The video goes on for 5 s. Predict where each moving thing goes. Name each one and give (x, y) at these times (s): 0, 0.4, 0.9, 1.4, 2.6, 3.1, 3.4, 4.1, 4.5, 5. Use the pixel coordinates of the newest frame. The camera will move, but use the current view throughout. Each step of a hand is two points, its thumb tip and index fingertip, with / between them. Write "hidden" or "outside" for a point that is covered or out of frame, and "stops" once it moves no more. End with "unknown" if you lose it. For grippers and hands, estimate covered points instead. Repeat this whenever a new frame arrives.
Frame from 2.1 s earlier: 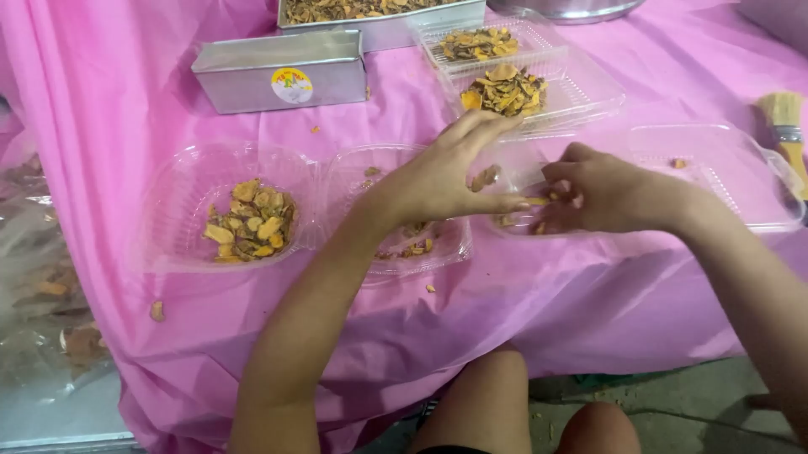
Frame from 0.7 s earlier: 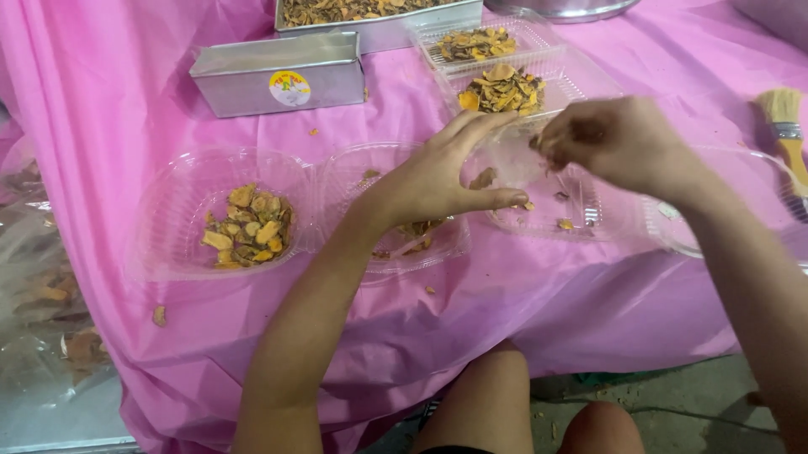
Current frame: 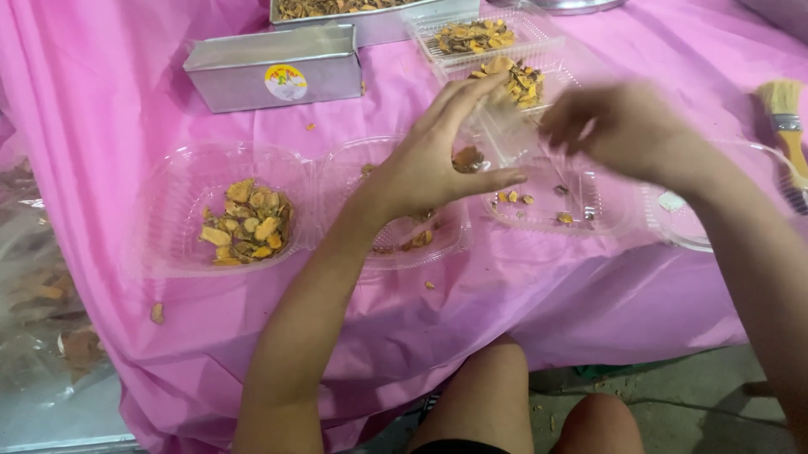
small clear plastic bag of dried slices: (490, 149) (486, 152) (497, 149) (499, 147) (501, 148) (507, 148) (501, 148) (484, 169) (509, 142) (441, 158)
left hand: (526, 182)/(504, 73) (517, 188)/(503, 89) (524, 193)/(509, 87) (527, 191)/(510, 75) (524, 102)/(521, 97) (532, 99)/(520, 112) (512, 98)/(513, 97) (496, 113)/(505, 114) (525, 170)/(493, 72) (421, 190)/(405, 162)
right hand: (594, 145)/(543, 147) (518, 212)/(513, 210) (556, 99)/(550, 94) (544, 108)/(524, 111) (552, 124)/(555, 112) (528, 121)/(556, 131) (520, 124)/(556, 141) (538, 159)/(528, 151) (576, 117)/(562, 125) (534, 159)/(515, 153)

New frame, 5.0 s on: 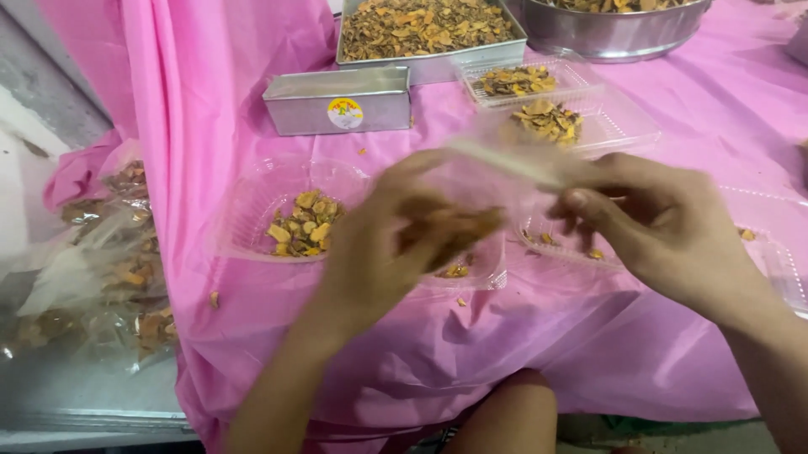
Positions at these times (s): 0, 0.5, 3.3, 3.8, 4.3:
small clear plastic bag of dried slices: (486, 193) (31, 192) hidden hidden hidden
rounded clear clamshell container: (353, 214) (353, 214) (466, 241) stops
yellow-handled paintbrush: outside outside hidden hidden (785, 232)
left hand: (466, 220)/(453, 194) (31, 189)/(46, 168) (486, 296)/(439, 253) (414, 255)/(413, 224) (426, 179)/(430, 168)
right hand: (572, 200)/(554, 193) (729, 209)/(700, 192) unknown

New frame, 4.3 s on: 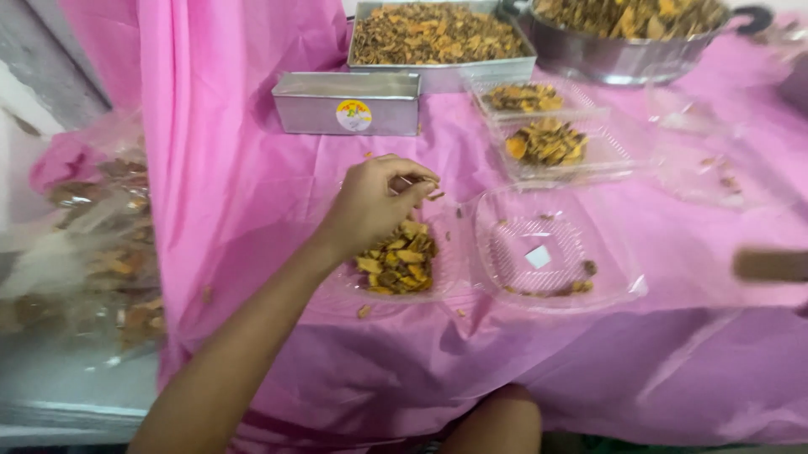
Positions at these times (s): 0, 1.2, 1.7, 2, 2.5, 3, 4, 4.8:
yellow-handled paintbrush: (780, 265) (756, 251) (703, 258) (666, 259) (594, 266) (565, 245) (579, 256) (613, 294)
small dried root piece: (427, 183) (531, 255) stops
large dried orange-brown slice: hidden hidden hidden hidden (411, 228) (433, 200) (450, 193) (462, 200)
left hand: (431, 187)/(434, 176) (525, 195)/(547, 174) (408, 238)/(406, 232) (408, 239)/(408, 231) (403, 229)/(412, 218) (434, 209)/(436, 195) (443, 200)/(443, 179) (454, 206)/(460, 185)
right hand: (776, 282)/(786, 276) (740, 224)/(712, 224) (682, 232)/(650, 237) (642, 237)/(612, 241) (556, 239)/(527, 247) (487, 246)/(462, 242) (551, 208)/(525, 208) (581, 239)/(542, 243)

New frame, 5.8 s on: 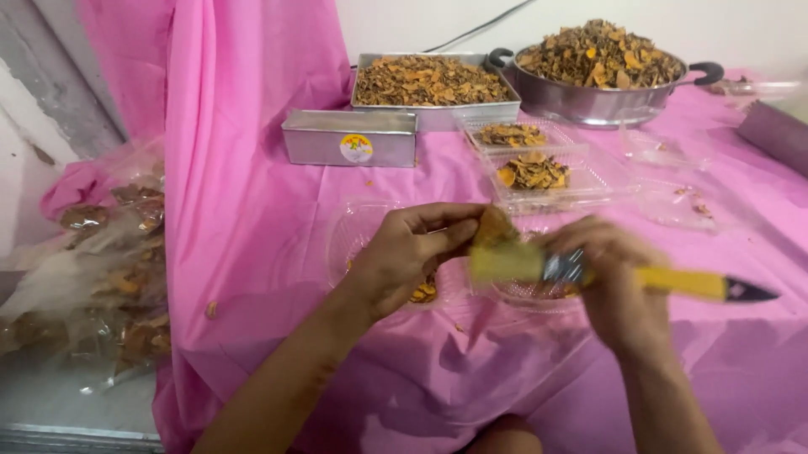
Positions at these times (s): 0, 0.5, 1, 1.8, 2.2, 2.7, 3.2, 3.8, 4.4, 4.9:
yellow-handled paintbrush: (621, 275) (636, 261) (654, 260) (655, 252) (660, 259) (704, 261) (732, 249) (675, 261) (589, 263) (595, 258)
large dried orange-brown slice: (495, 231) (501, 217) (521, 210) (523, 196) (523, 195) (539, 199) (553, 276) stops
left hand: (472, 231)/(485, 207) (471, 231)/(484, 205) (494, 223)/(505, 195) (492, 214)/(505, 188) (494, 211)/(509, 188) (518, 206)/(526, 183) (460, 220)/(468, 225) (404, 279)/(411, 267) (436, 214)/(439, 222) (447, 219)/(449, 231)
right hand: (595, 238)/(564, 261) (623, 219)/(586, 244) (635, 241)/(610, 253) (625, 214)/(597, 215) (639, 224)/(604, 233) (682, 235)/(646, 239) (713, 222)/(677, 222) (652, 240)/(621, 241) (565, 230)/(547, 229) (575, 219)/(553, 217)

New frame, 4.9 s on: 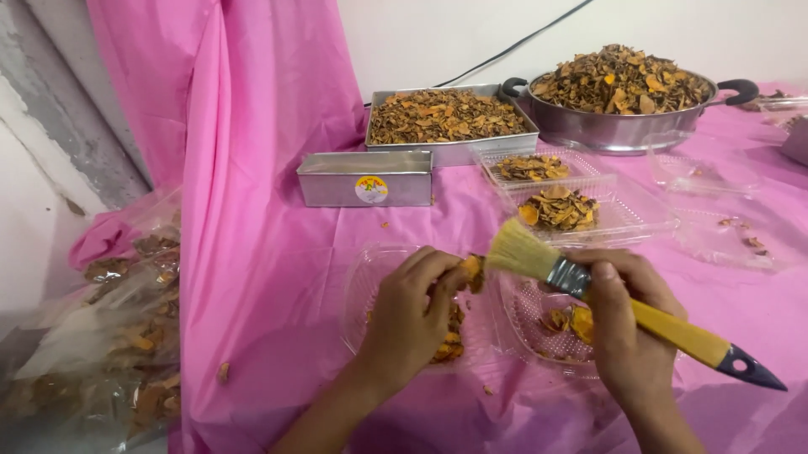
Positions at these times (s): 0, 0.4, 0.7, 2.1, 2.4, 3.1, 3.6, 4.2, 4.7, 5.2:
yellow-handled paintbrush: (629, 309) (622, 328) (764, 301) (584, 332) (606, 332) (643, 313) (780, 325) (670, 327) (610, 350) (645, 345)
dried orange-brown slice: (473, 271) (487, 261) (552, 295) hidden hidden hidden hidden hidden hidden hidden
dried orange-brown slice: hidden hidden hidden (461, 268) (465, 270) (495, 292) (540, 286) stops
dried orange-brown slice: hidden hidden hidden hidden hidden hidden hidden hidden (471, 289) (499, 302)
left hand: (463, 270)/(466, 282) (485, 258)/(482, 280) (550, 259)/(549, 267) (447, 281)/(455, 275) (459, 288)/(465, 287) (484, 297)/(494, 284) (519, 259)/(529, 241) (405, 291)/(408, 298) (469, 296)/(476, 291) (493, 305)/(499, 303)
right hand: (603, 266)/(578, 263) (590, 292)/(558, 302) (756, 273)/(713, 272) (557, 297)/(524, 303) (558, 302)/(528, 293) (603, 283)/(570, 304) (744, 294)/(693, 292) (626, 299)/(596, 304) (568, 321)/(531, 328) (612, 317)/(577, 319)

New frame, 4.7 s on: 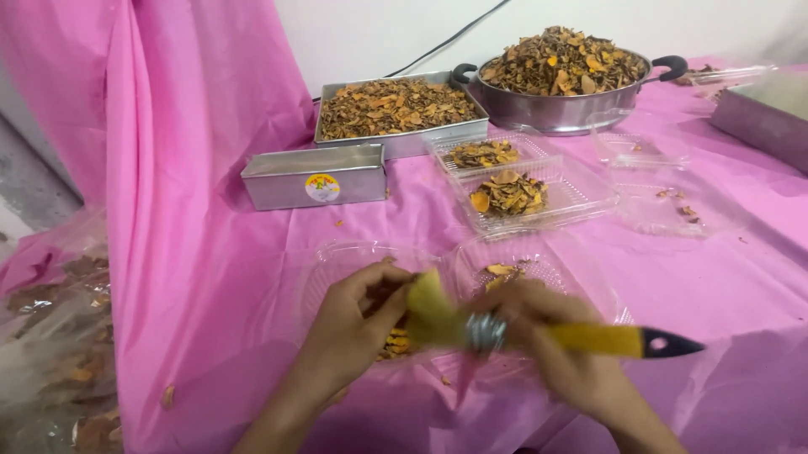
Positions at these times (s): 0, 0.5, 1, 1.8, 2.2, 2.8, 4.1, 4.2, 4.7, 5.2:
yellow-handled paintbrush: (549, 335) (585, 325) (676, 296) (542, 340) (568, 325) (609, 331) (562, 331) (547, 333) (527, 319) (540, 311)
dried orange-brown slice: (419, 285) (446, 296) (492, 294) (492, 294) (492, 294) (492, 294) hidden hidden hidden hidden
dried orange-brown slice: hidden hidden hidden (413, 293) (429, 293) (463, 268) hidden hidden hidden hidden
dried orange-brown slice: hidden hidden hidden hidden hidden hidden (366, 333) (377, 313) (380, 296) (396, 282)
left hand: (416, 292)/(424, 287) (439, 300)/(445, 298) (452, 259)/(462, 246) (400, 307)/(420, 289) (423, 299)/(436, 292) (465, 267)/(469, 272) (347, 342)/(347, 358) (372, 316)/(372, 321) (381, 309)/(386, 311) (395, 295)/(394, 292)
right hand: (509, 310)/(474, 320) (553, 301)/(522, 305) (649, 259)/(604, 259) (505, 307)/(478, 304) (531, 282)/(499, 280) (565, 304)/(534, 308) (520, 303)/(494, 310) (503, 308)/(478, 310) (493, 291)/(465, 305) (504, 277)/(482, 297)

